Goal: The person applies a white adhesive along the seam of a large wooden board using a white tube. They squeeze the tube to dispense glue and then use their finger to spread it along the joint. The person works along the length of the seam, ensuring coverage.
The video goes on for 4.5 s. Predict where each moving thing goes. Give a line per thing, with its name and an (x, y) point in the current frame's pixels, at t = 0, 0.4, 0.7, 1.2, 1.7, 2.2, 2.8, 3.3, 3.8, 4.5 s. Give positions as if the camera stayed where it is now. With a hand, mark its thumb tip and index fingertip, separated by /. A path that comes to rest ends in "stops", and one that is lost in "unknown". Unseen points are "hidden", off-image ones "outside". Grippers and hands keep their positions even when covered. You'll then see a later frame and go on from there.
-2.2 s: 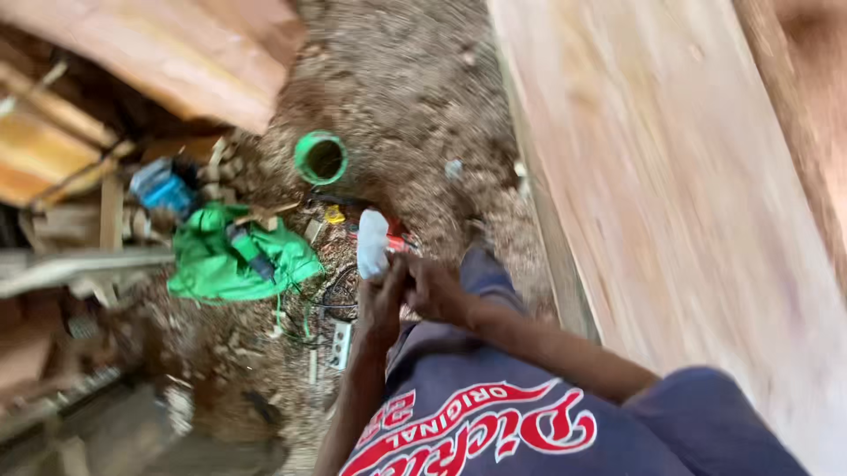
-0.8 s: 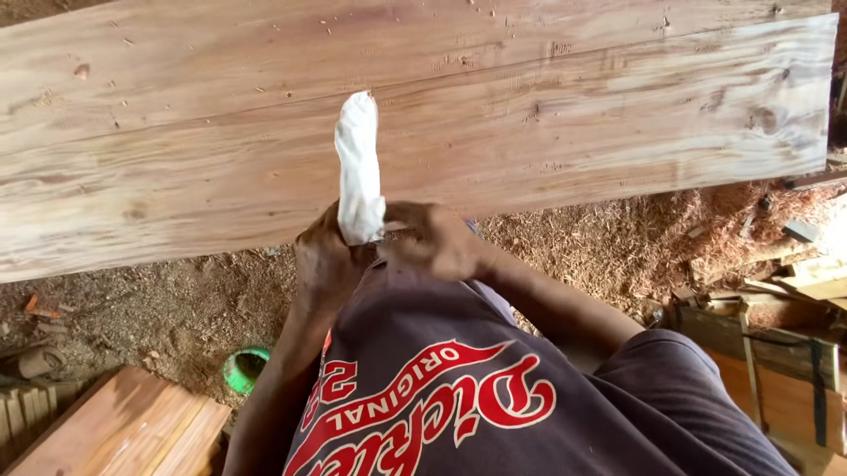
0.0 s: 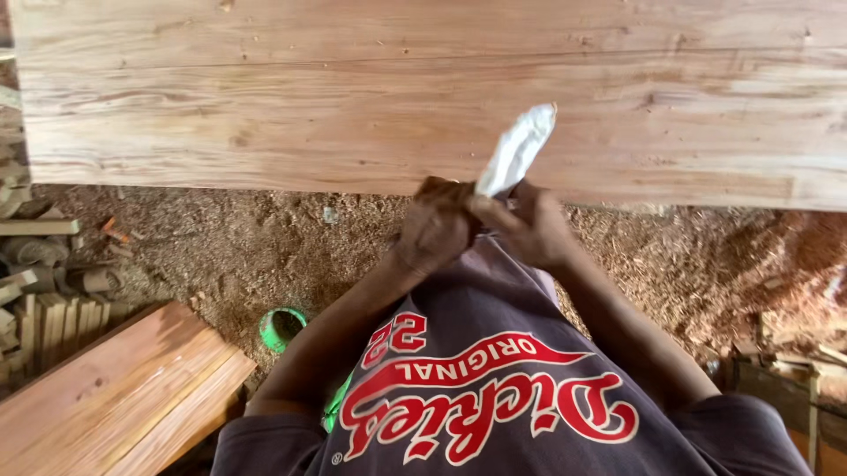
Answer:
white plastic glue tube: (513, 156) (468, 179) (476, 182) (463, 153) (510, 130) (511, 143) (576, 141) (624, 129) (607, 150) (631, 143)
left hand: (488, 214)/(477, 201) (448, 215)/(448, 193) (463, 215)/(461, 227) (450, 216)/(446, 193) (431, 141)/(440, 130) (476, 228)/(484, 189) (531, 198)/(516, 198) (613, 167)/(598, 167) (570, 200)/(557, 191) (584, 202)/(568, 187)
right hand: (483, 200)/(493, 207) (478, 218)/(487, 231) (503, 228)/(499, 225) (444, 163)/(437, 175) (485, 130)/(492, 169) (540, 110)/(517, 99) (543, 156)/(537, 180) (594, 154)/(579, 182) (577, 187)/(571, 212) (594, 184)/(580, 194)

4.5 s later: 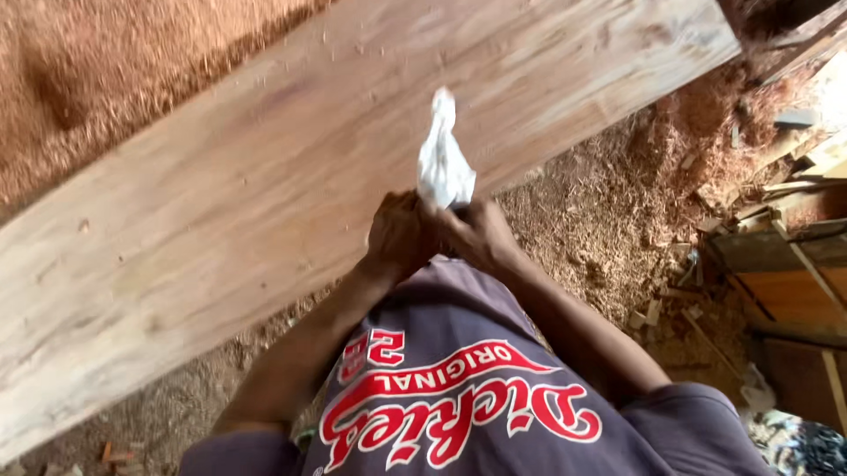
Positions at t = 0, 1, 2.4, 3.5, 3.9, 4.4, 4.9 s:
white plastic glue tube: (445, 161) (524, 162) (629, 132) outside (714, 30) (740, 9) outside
left hand: (443, 223)/(427, 217) (494, 212)/(490, 183) (542, 212)/(540, 190) outside outside outside (627, 6)/outside
right hand: (435, 209)/(437, 219) (515, 225)/(515, 244) (604, 153)/(604, 134) (705, 14)/(710, 23) (698, 45)/(714, 47) (714, 22)/(728, 36) (756, 11)/(784, 21)

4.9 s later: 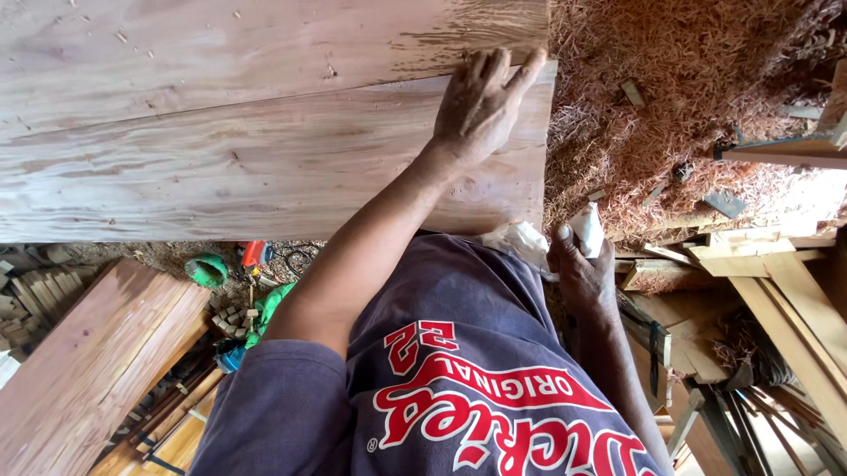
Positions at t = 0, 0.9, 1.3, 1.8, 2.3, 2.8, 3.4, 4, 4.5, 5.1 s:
white plastic glue tube: (588, 230) (596, 228) (600, 233) (599, 219) (595, 221) (588, 221) (566, 201) (507, 182) (519, 194) (540, 193)
left hand: (506, 90)/(534, 52) (455, 110)/(452, 71) (555, 119)/(555, 41) (441, 139)/(431, 79) (494, 126)/(467, 68) (463, 113)/(435, 69) (411, 124)/(373, 86) (445, 202)/(456, 151) (387, 128)/(352, 83) (454, 133)/(425, 64)
right hand: (556, 223)/(563, 254) (569, 217)/(564, 249) (566, 225)/(564, 255) (568, 211)/(568, 243) (562, 211)/(561, 244) (557, 221)/(563, 249) (536, 209)/(539, 237) (478, 195)/(502, 211) (495, 200)/(507, 237) (512, 196)/(525, 236)

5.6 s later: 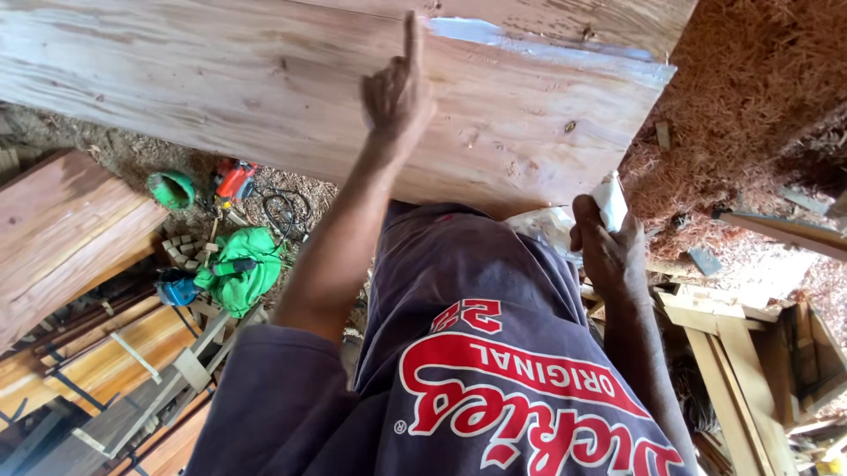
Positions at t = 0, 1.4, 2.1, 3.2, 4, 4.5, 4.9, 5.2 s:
white plastic glue tube: (610, 204) (626, 202) (619, 191) (520, 181) (474, 154) (507, 184) (513, 188) (505, 190)
left hand: (421, 89)/(418, 12) (459, 106)/(439, 32) (479, 93)/(477, 37) (493, 132)/(491, 125) (391, 125)/(414, 91) (425, 83)/(395, 19) (472, 97)/(467, 42) (382, 65)/(351, 12)
right hand: (580, 200)/(576, 237) (592, 204)/(590, 234) (582, 196)/(585, 232) (489, 174)/(489, 208) (445, 153)/(450, 199) (482, 182)/(477, 216) (489, 191)/(483, 224) (478, 194)/(475, 229)

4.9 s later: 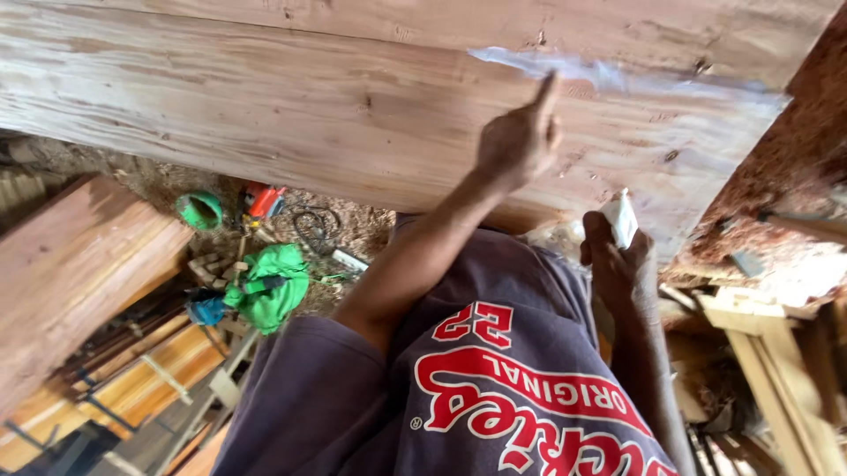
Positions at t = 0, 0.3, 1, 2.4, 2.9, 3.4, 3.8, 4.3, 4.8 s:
white plastic glue tube: (621, 221) (615, 224) (611, 223) (530, 186) (553, 212) (568, 218) (565, 219) (564, 222) (555, 219)
left hand: (555, 124)/(554, 69) (460, 93)/(434, 44) (440, 105)/(428, 45) (422, 175)/(444, 141) (449, 98)/(417, 41) (447, 85)/(420, 33) (389, 65)/(347, 20) (423, 81)/(413, 45) (352, 84)/(326, 30)
right hand: (592, 223)/(587, 256) (584, 227)/(581, 263) (579, 228)/(577, 254) (504, 186)/(503, 222) (526, 206)/(527, 245) (542, 212)/(539, 252) (540, 217)/(536, 256) (537, 217)/(538, 248) (527, 222)/(529, 250)

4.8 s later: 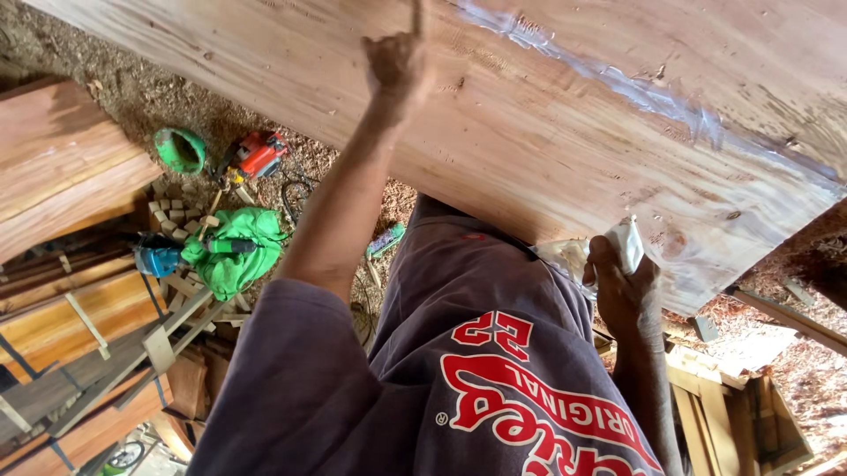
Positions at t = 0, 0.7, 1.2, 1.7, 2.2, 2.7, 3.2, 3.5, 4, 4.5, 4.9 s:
white plastic glue tube: (627, 245) (630, 252) (638, 252) (526, 233) (491, 277) (473, 291) (457, 269) (393, 206) (379, 177) (445, 178) (476, 174)
left hand: (423, 59)/outside (445, 74)/outside (428, 59)/(428, 45) (501, 213)/(518, 182) (452, 247)/(460, 233) (437, 306)/(437, 299) (266, 65)/(241, 39) (296, 157)/(320, 132) (303, 162)/(340, 129) (425, 65)/outside (458, 75)/(442, 14)
right hand: (597, 241)/(590, 269) (603, 250)/(597, 278) (605, 244)/(589, 256) (498, 238)/(491, 255) (468, 274)/(470, 295) (450, 299)/(453, 305) (434, 267)/(427, 284) (373, 198)/(370, 227) (361, 168)/(359, 195) (425, 170)/(414, 208) (456, 166)/(443, 205)

